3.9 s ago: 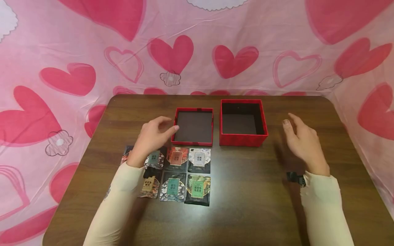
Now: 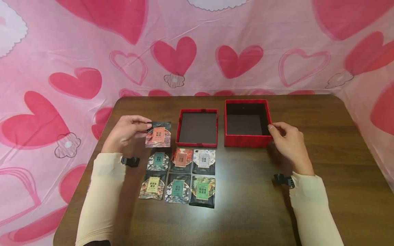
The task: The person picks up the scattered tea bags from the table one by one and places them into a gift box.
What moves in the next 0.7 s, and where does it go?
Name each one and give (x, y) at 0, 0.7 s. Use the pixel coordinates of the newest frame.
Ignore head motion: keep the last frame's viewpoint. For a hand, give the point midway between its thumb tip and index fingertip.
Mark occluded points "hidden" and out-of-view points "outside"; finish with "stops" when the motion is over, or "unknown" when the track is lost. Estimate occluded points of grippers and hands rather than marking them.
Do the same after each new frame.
pink-label tea bag: (158, 135) (191, 125)
left hand: (149, 125) (180, 114)

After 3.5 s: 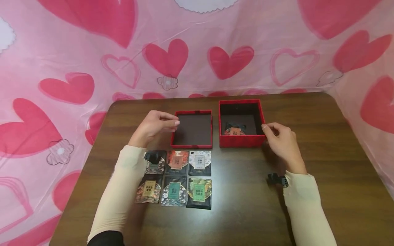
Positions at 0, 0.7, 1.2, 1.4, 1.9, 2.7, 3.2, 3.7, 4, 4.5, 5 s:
teal-label tea bag: (155, 163) (155, 163) (155, 163) (155, 163) (153, 162) (154, 159) (150, 158) (154, 151) (160, 145) (176, 138) (199, 130)
left hand: (178, 122) (158, 138) (146, 147) (145, 149) (147, 153) (144, 152) (142, 149) (145, 141) (151, 136) (168, 128) (190, 119)

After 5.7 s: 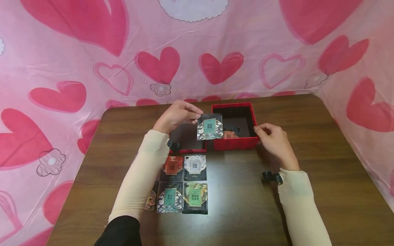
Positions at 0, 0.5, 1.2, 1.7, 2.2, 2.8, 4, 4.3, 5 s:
teal-label tea bag: (210, 126) (226, 120) (233, 129) stops
left hand: (202, 115) (217, 109) (223, 109) (214, 111) (201, 119) (179, 135) (162, 156) (164, 161) (164, 160)

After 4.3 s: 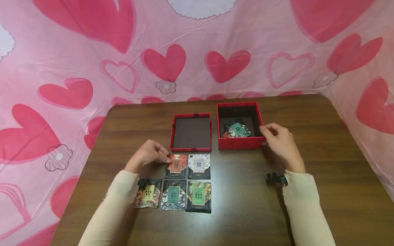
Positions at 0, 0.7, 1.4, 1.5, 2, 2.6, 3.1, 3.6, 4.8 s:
orange and black tea bag: (176, 166) (176, 165) (176, 163) (175, 162) (173, 161) (173, 161) (179, 152) (192, 143) (233, 123)
left hand: (168, 159) (168, 158) (167, 158) (165, 157) (164, 156) (164, 152) (172, 143) (184, 135) (226, 113)

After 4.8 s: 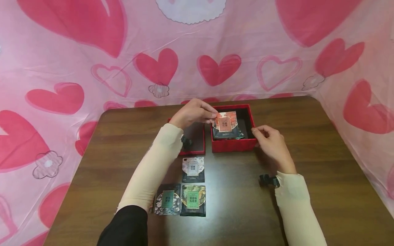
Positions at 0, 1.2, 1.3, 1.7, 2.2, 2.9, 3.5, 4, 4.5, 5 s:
orange and black tea bag: (225, 125) (230, 133) stops
left hand: (218, 115) (219, 113) (218, 113) (212, 118) (201, 129) (189, 150) (184, 165) stops

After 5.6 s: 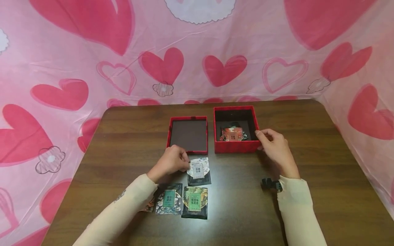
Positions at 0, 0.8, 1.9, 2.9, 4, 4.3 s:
white and black tea bag: (199, 172) (199, 171) (204, 138) (221, 123) (235, 134) (235, 134)
left hand: (188, 166) (189, 164) (194, 128) (210, 113) (215, 115) (204, 124)

